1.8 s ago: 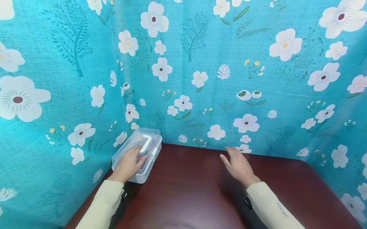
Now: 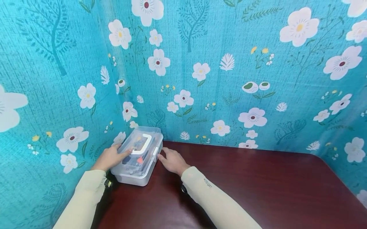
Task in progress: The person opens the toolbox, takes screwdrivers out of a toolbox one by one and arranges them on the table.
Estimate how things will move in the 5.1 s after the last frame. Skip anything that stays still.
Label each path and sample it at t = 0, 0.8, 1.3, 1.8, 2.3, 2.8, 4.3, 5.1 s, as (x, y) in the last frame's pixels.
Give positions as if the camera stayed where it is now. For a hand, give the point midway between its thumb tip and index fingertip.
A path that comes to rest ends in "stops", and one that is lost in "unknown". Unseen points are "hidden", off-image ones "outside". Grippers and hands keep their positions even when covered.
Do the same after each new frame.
clear-lidded white plastic toolbox: (139, 155) (139, 155) (140, 155) (144, 157) (147, 158) (151, 160) (169, 167) (180, 171)
left hand: (128, 147) (130, 145) (130, 146) (134, 149) (137, 151) (142, 153) (160, 161) (172, 165)
right hand: (163, 151) (157, 147) (156, 148) (161, 149) (166, 152) (171, 154) (189, 161) (201, 165)

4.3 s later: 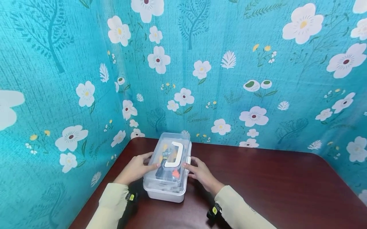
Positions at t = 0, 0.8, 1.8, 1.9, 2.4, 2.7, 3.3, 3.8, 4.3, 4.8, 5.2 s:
clear-lidded white plastic toolbox: (169, 166) (180, 170) (190, 175) (190, 175) (192, 176) stops
left hand: (160, 160) (172, 164) (183, 169) (184, 170) (185, 172) (185, 172) (207, 189) (215, 209) (210, 209) stops
right hand: (189, 160) (201, 164) (212, 170) (213, 170) (214, 171) (216, 170) (217, 170) (215, 170) (213, 171) (214, 170) (215, 169)

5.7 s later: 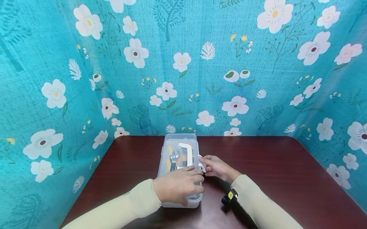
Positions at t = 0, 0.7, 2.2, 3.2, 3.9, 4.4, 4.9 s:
left hand: (198, 201) (199, 201) (194, 196) (184, 186) (170, 181) (150, 170) (140, 158)
right hand: (203, 161) (206, 162) (207, 171) stops

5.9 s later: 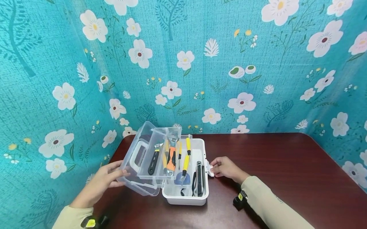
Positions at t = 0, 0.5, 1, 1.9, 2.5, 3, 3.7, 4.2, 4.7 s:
clear-lidded white plastic toolbox: (174, 169) (172, 170) (171, 170) (169, 172) (168, 172) (168, 172) stops
left hand: (130, 165) (125, 171) (123, 177) (128, 180) (129, 181) (129, 182) (129, 153) (133, 144) (136, 145)

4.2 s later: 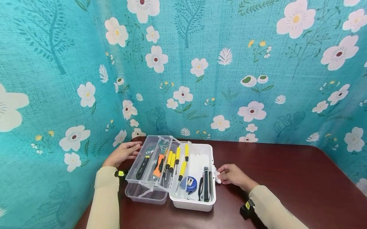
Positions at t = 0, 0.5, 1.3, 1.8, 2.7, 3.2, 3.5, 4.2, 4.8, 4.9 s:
yellow-handled screwdriver: (187, 157) (187, 157) (187, 157) (187, 157) (186, 155) (186, 154) (187, 150) (200, 145) (217, 150) (220, 151)
right hand: (220, 176) (221, 175) (203, 149) (190, 146) (186, 150) (187, 142) (189, 137) (203, 132) (220, 136) (222, 138)

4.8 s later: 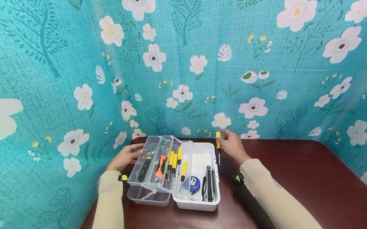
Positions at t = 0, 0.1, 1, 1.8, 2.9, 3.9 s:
yellow-handled screwdriver: (219, 148) (222, 150) (235, 158) (237, 165) (238, 167) (238, 168)
right hand: (221, 134) (224, 136) (237, 146) (239, 154) (240, 158) (233, 150)

